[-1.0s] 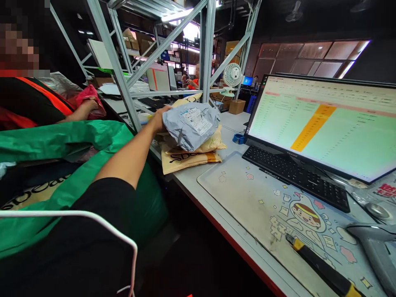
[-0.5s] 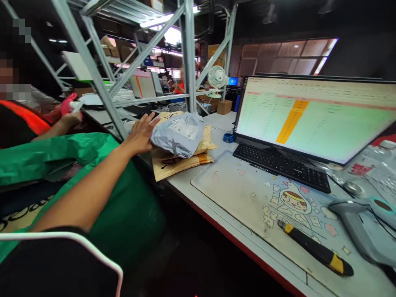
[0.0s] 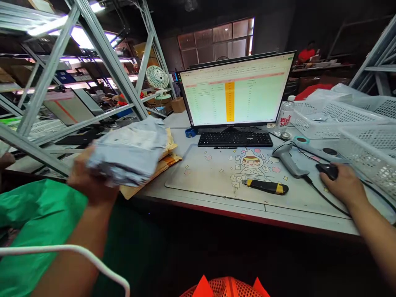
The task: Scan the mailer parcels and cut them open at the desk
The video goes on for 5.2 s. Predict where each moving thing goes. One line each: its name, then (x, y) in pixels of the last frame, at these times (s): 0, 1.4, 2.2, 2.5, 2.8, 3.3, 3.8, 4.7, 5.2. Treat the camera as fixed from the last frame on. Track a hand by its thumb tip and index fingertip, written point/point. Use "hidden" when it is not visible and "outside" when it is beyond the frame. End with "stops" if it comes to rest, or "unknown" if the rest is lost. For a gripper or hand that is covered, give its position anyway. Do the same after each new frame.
gray mailer with green print: (128, 153) (192, 179) (191, 183) (192, 184) (191, 182) (191, 184) (190, 183) (191, 185) (193, 185)
gray barcode scanner: (288, 159) (288, 159) (288, 157) (275, 161) (257, 168) (263, 160) (278, 145) (287, 163) (287, 163)
left hand: (128, 167)/(104, 140) (214, 193)/(200, 171) (215, 194)/(204, 172) (214, 194)/(203, 172) (215, 194)/(203, 172) (213, 193)/(202, 172) (211, 191)/(202, 172) (208, 190)/(200, 173) (188, 209)/(202, 188)
right hand: (319, 171)/(328, 162) (210, 188)/(209, 173) (285, 170)/(298, 160) unknown

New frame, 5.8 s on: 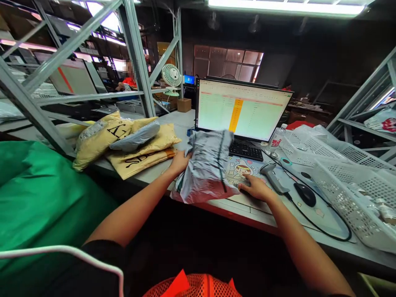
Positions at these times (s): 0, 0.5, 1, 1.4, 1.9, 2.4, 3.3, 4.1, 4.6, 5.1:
gray mailer with green print: (207, 167) (209, 180) (209, 196) (211, 187) (212, 191) (204, 197) (205, 198) (209, 242) hidden hidden
yellow and white Beauty pouch: hidden hidden hidden hidden (232, 168) (232, 168) (210, 186) (224, 174) (214, 176) (212, 180)
black and yellow utility knife: (247, 184) (248, 174) (221, 174) (230, 170) (246, 177) (251, 178) stops
left hand: (197, 151)/(193, 158) (206, 171)/(205, 168) (210, 171)/(212, 173) (213, 175)/(214, 178) (210, 176)/(205, 176) (216, 189)/(211, 189) (187, 196)/(192, 170) (201, 170)/(198, 161) (200, 174)/(189, 163) (201, 207)/(208, 175)
right hand: (240, 182)/(242, 174) (245, 174)/(246, 172) (218, 176)/(221, 176) (226, 171)/(229, 170) (242, 177)/(243, 173) (219, 183)/(215, 179) (224, 196)/(224, 174) (243, 273)/(226, 249) unknown

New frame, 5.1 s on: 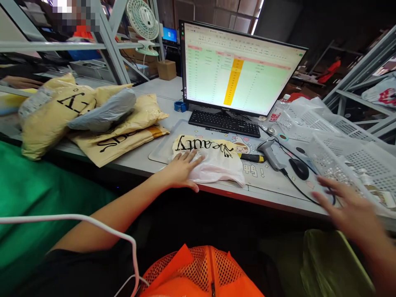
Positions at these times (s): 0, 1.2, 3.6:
yellow and white Beauty pouch: (207, 159) (202, 156) (198, 163)
left hand: (198, 189)/(203, 155) (220, 158)/(219, 148) (193, 185)/(195, 156)
right hand: (312, 195)/(311, 179) (252, 144)/(255, 138) unknown

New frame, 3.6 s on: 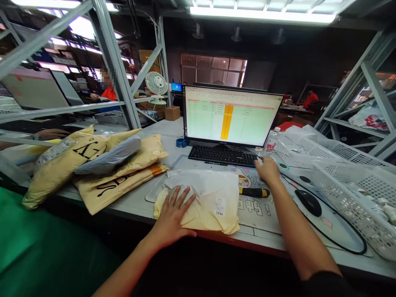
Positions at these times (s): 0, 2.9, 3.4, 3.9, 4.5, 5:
plump gray mailer: (110, 157) hidden hidden (196, 165) (217, 191) (217, 191)
gray barcode scanner: hidden (279, 181) (279, 181) (273, 182) (265, 181) (253, 179)

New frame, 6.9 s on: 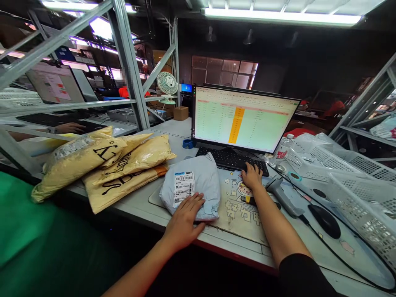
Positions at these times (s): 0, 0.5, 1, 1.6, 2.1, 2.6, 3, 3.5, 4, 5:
plump gray mailer: (191, 186) (189, 185) (217, 198) (207, 204) (215, 205) (215, 207) (215, 209) (214, 209) (214, 207) (219, 231)
black and yellow utility knife: (249, 200) (254, 209) (269, 200) (230, 209) (270, 205) (277, 211) stops
left hand: (200, 220)/(206, 201) (194, 213)/(204, 198) (179, 175)/(182, 176) (184, 184)/(185, 186) (190, 186)/(183, 175) (223, 200)/(223, 194) (223, 195)/(219, 196) (219, 186)/(218, 188) (218, 184)/(217, 186) (216, 189)/(211, 183)
right hand: (244, 170)/(246, 163) (252, 202)/(251, 193) (267, 202)/(267, 196) (232, 210)/(235, 205) (272, 208)/(275, 203) (223, 212)/(222, 206) (224, 208)/(225, 211) (221, 217)/(224, 199) (213, 224)/(214, 217) (277, 238)/(273, 224)

